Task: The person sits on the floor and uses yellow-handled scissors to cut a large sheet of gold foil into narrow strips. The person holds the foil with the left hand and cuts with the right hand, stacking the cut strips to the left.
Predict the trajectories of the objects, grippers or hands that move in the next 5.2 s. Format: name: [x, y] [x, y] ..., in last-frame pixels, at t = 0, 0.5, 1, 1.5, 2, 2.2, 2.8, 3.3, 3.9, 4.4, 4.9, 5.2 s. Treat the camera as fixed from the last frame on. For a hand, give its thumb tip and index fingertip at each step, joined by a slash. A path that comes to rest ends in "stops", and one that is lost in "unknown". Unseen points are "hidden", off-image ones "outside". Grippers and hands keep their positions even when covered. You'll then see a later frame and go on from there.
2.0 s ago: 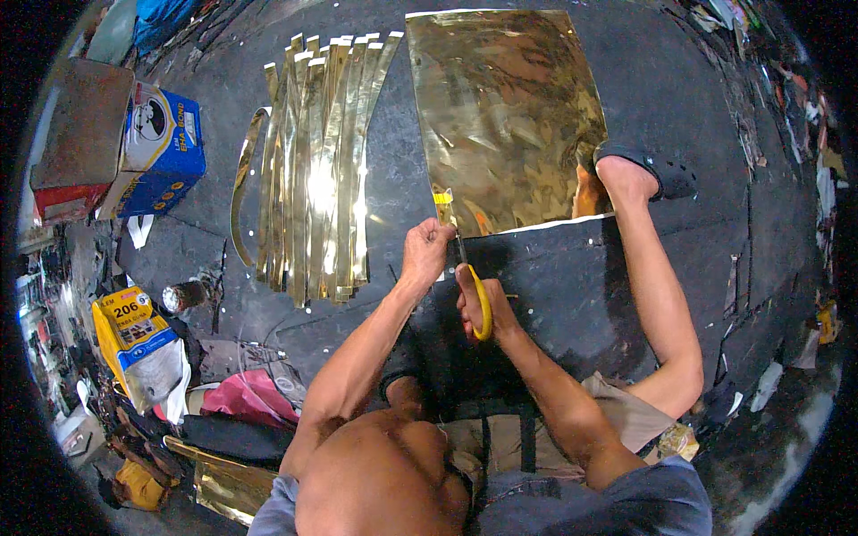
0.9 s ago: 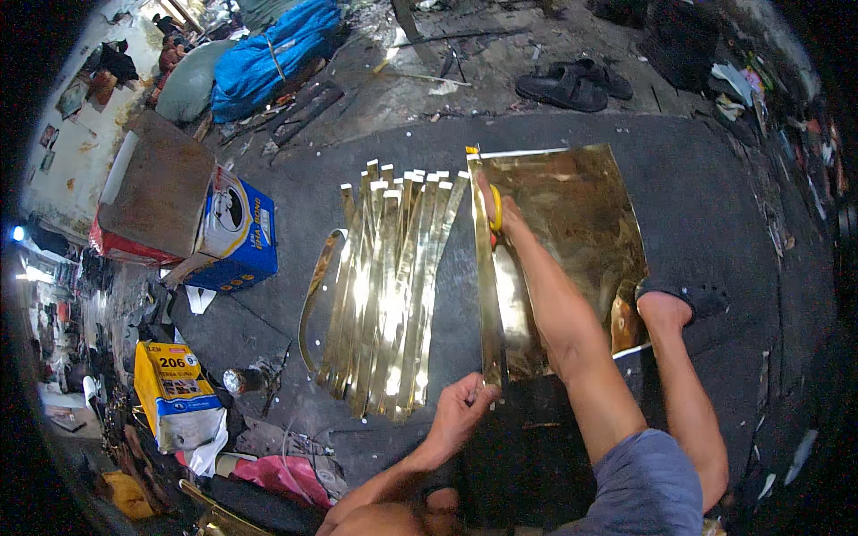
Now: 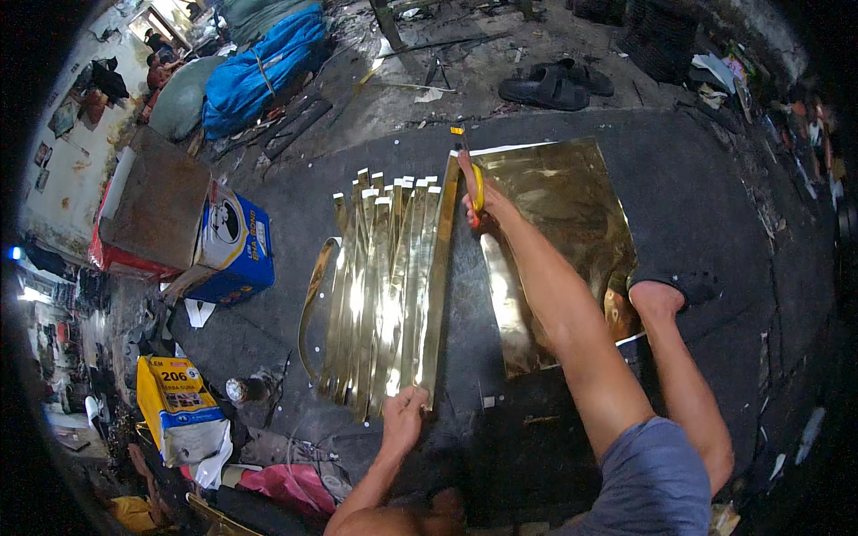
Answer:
yellow and red handled scissors: [471, 181] [538, 344] [528, 440] [533, 407] [527, 405] [529, 402] [518, 352] [492, 236] [486, 184] [567, 382] [540, 433] [544, 422]
narrow gold foil strip: [437, 275] [422, 290] hidden hidden hidden hidden hidden hidden hidden hidden hidden hidden
narrow gold foil strip: hidden hidden hidden hidden hidden hidden hidden [492, 281] [452, 283] [433, 287] stops
left hand: [425, 392]/[427, 405] [497, 359]/[483, 346] [503, 341]/[500, 349] [512, 349]/[506, 363] [507, 362]/[503, 370] [507, 362]/[505, 371] [514, 358]/[514, 374] [509, 378]/[505, 392] [458, 393]/[456, 402] [514, 351]/[501, 344] [515, 346]/[511, 353] [514, 345]/[511, 354]
right hand: [472, 160]/[470, 197] [550, 325]/[534, 367] [532, 442]/[520, 471] [539, 408]/[526, 437] [528, 408]/[524, 437] [526, 404]/[527, 435] [517, 357]/[513, 370] [480, 216]/[480, 248] [487, 159]/[483, 197] [576, 374]/[556, 404] [548, 432]/[528, 461] [547, 419]/[536, 450]

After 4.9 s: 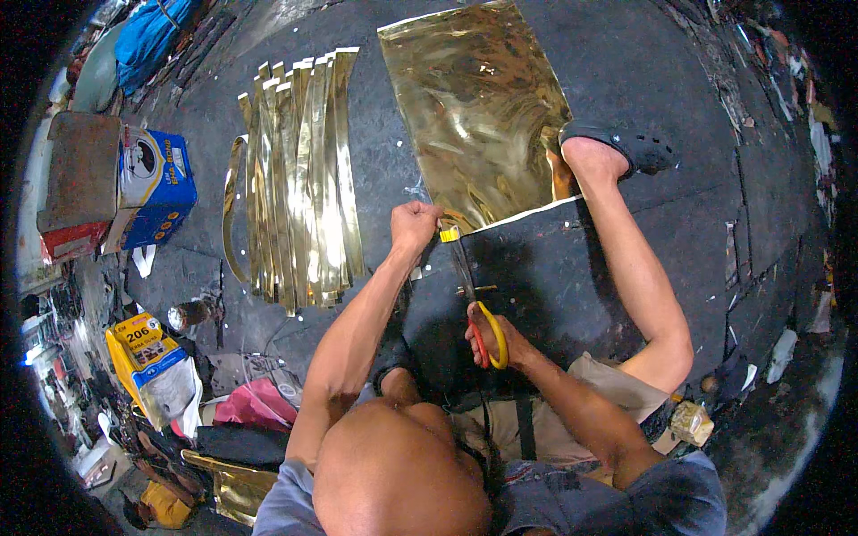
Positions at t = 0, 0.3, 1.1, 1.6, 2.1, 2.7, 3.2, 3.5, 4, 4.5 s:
yellow and red handled scissors: [476, 306] [480, 293] [474, 272] [459, 237] [423, 137] [395, 54] [433, 70] [504, 233] [499, 332] [449, 334]
large gold foil sheet: [479, 113] [479, 113] [481, 114] [480, 112] [470, 101] [475, 97] [475, 97] [479, 103] [439, 114] [431, 124]
narrow gold foil strip: hidden hidden hidden hidden hidden [402, 134] [358, 154] [358, 154] hidden hidden
left hand: [438, 210]/[436, 218] [438, 208]/[436, 220] [451, 229]/[451, 240] [449, 226]/[447, 239] [446, 235]/[443, 248] [429, 251]/[434, 259] [376, 248]/[348, 226] [470, 198]/[454, 194] [414, 188]/[415, 198] [407, 210]/[405, 220]
right hand: [482, 303]/[470, 340] [480, 288]/[477, 327] [468, 270]/[478, 309] [452, 234]/[461, 266] [408, 122]/[420, 153] [387, 27]/[391, 58] [434, 46]/[431, 87] [535, 223]/[490, 268] [517, 328]/[481, 361] [456, 324]/[450, 362]

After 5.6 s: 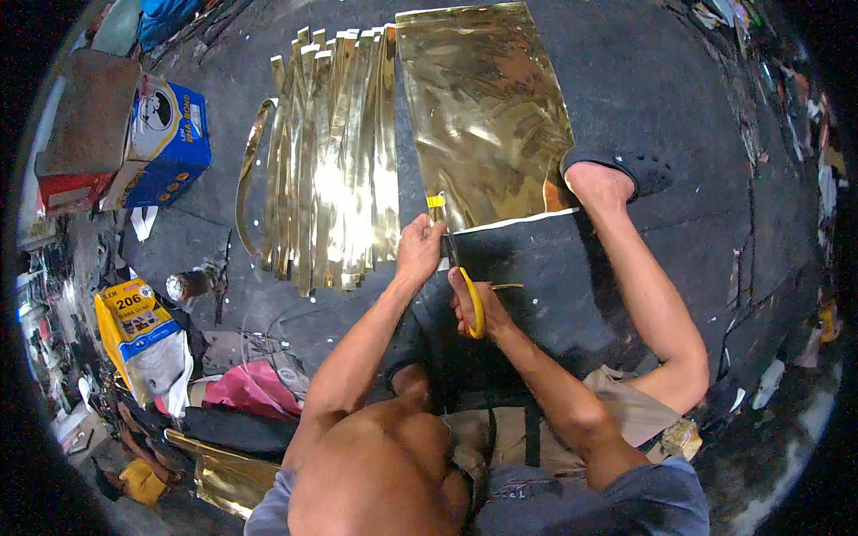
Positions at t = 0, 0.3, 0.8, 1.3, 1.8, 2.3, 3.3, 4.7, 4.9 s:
yellow and red handled scissors: [459, 272] [458, 263] [434, 173] [409, 52] [404, 38] [487, 160] [484, 277] [434, 105] [424, 52]
narrow gold foil strip: hidden hidden hidden [403, 113] [383, 112] [372, 135] hidden hidden hidden
left hand: [439, 223]/[436, 233] [441, 222]/[442, 231] [439, 221]/[444, 230] [429, 236]/[417, 254] [405, 257]/[404, 270] [434, 223]/[418, 208] [458, 218]/[453, 231] [451, 235]/[447, 251] [455, 238]/[449, 254]
right hand: [452, 276]/[458, 305] [450, 265]/[459, 301] [427, 177]/[440, 204] [406, 29]/[408, 62] [402, 13]/[400, 53] [493, 139]/[472, 195] [478, 277]/[482, 309] [425, 88]/[427, 120] [418, 35]/[415, 79]

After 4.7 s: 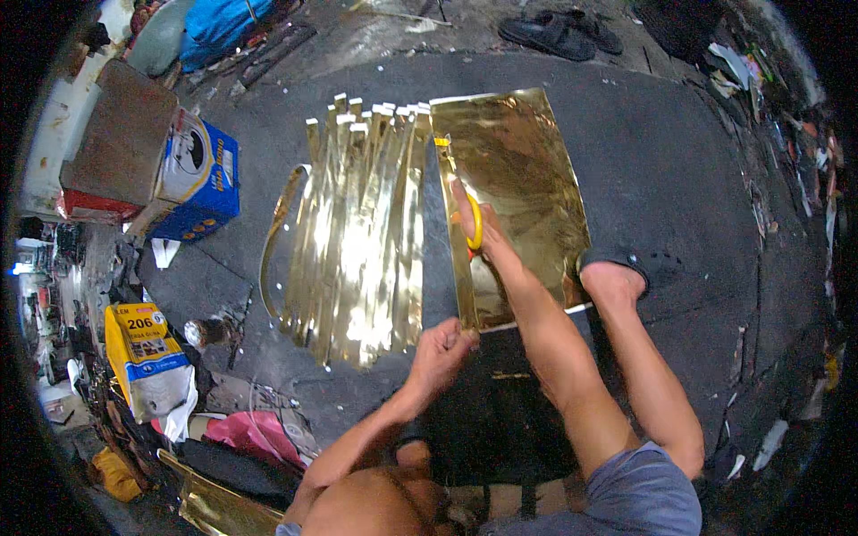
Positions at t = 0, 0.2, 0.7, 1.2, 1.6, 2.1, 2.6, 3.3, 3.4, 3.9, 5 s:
yellow and red handled scissors: [464, 198] [458, 141] [453, 116] [493, 127] [527, 359] [513, 390] [485, 384] [485, 368] [487, 366] [484, 359] [467, 159]
narrow gold foil strip: hidden [455, 220] [433, 217] [426, 218] hidden hidden hidden hidden hidden hidden hidden
left hand: [470, 333]/[464, 347] [473, 341]/[466, 353] [430, 343]/[433, 349] [401, 322]/[374, 302] [487, 304]/[472, 299] [469, 280]/[462, 279] [469, 282]/[468, 288] [464, 281]/[461, 293] [473, 293]/[467, 307] [474, 307]/[470, 320] [472, 327]/[464, 342]
right hand: [457, 184]/[455, 210] [454, 125]/[446, 166] [457, 99]/[446, 142] [499, 110]/[481, 156] [549, 352]/[512, 385] [527, 391]/[499, 418] [491, 382]/[471, 414] [492, 370]/[478, 400] [493, 367]/[480, 396] [480, 361]/[477, 392] [458, 135]/[459, 169]

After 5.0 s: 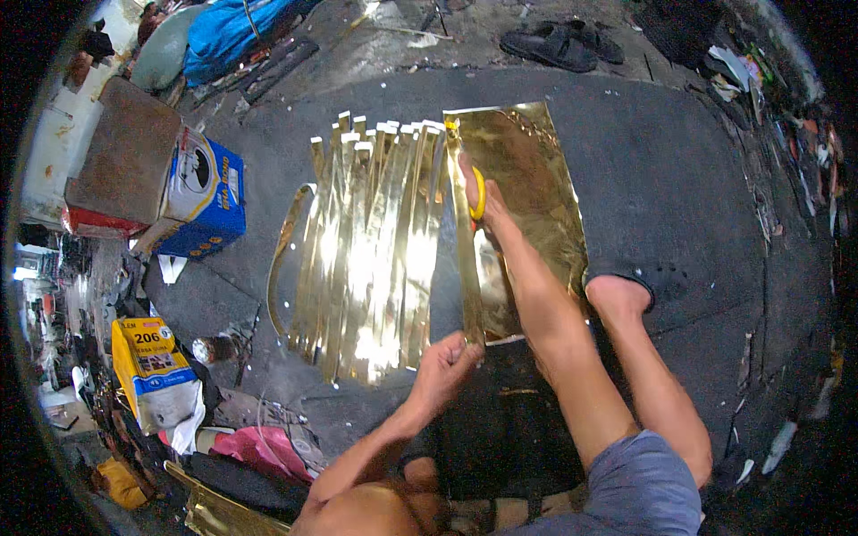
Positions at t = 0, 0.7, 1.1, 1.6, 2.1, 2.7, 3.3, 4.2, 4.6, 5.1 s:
yellow and red handled scissors: [469, 178] [462, 128] [521, 273] [502, 418] [512, 388] [511, 380] [495, 374] stops
large gold foil sheet: [523, 218] [523, 218] [523, 218] [523, 232] [522, 230] [525, 231] [512, 229] stops
narrow gold foil strip: [464, 241] [426, 241] [415, 247] hidden hidden hidden hidden hidden hidden hidden
left hand: [477, 347]/[470, 362] [434, 359]/[429, 362] [470, 323]/[456, 306] [490, 307]/[484, 320] [493, 310]/[480, 325] [495, 330]/[498, 338] [480, 330]/[482, 338] [488, 324]/[487, 336] [481, 331]/[480, 345] [485, 334]/[483, 348]
right hand: [460, 156]/[462, 188] [463, 105]/[462, 148] [538, 256]/[509, 297] [509, 420]/[491, 443] [508, 390]/[503, 418] [512, 383]/[507, 412] [487, 375]/[492, 406] stops

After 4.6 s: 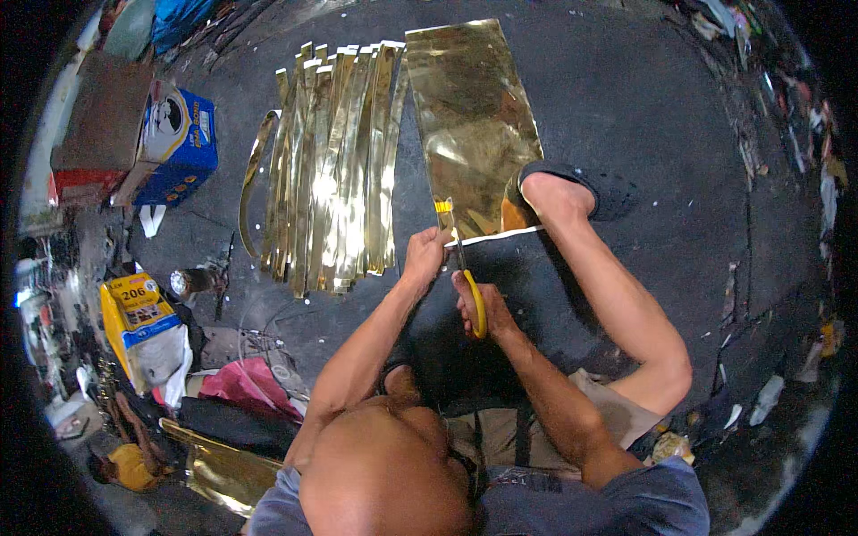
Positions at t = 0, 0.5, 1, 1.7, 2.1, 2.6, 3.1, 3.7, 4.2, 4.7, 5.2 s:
yellow and red handled scissors: [465, 273] [468, 270] [461, 228] [439, 86] [421, 52] [454, 61] [492, 322] [486, 282] [486, 281] [474, 221] [478, 220]
large gold foil sheet: [473, 130] [474, 128] [479, 125] [478, 114] [478, 114] [478, 114] [482, 128] [479, 125] [483, 127] [484, 118] [486, 113]
narrow gold foil strip: hidden hidden hidden [435, 134] [421, 135] [387, 147] [387, 147] hidden hidden hidden hidden
left hand: [450, 232]/[450, 247] [454, 234]/[453, 249] [456, 229]/[459, 245] [451, 238]/[459, 248] [438, 252]/[445, 262] [395, 246]/[374, 221] [454, 213]/[453, 215] [464, 221]/[458, 232] [465, 232]/[467, 238] [469, 225]/[471, 237] [471, 227]/[468, 242]
right hand: [456, 274]/[464, 309] [457, 267]/[468, 305] [448, 233]/[455, 241] [425, 73]/[430, 105] [410, 27]/[414, 65] [456, 40]/[452, 84] [500, 320]/[484, 350] [485, 284]/[483, 316] [480, 282]/[486, 318] [469, 218]/[470, 247] [473, 216]/[473, 251]

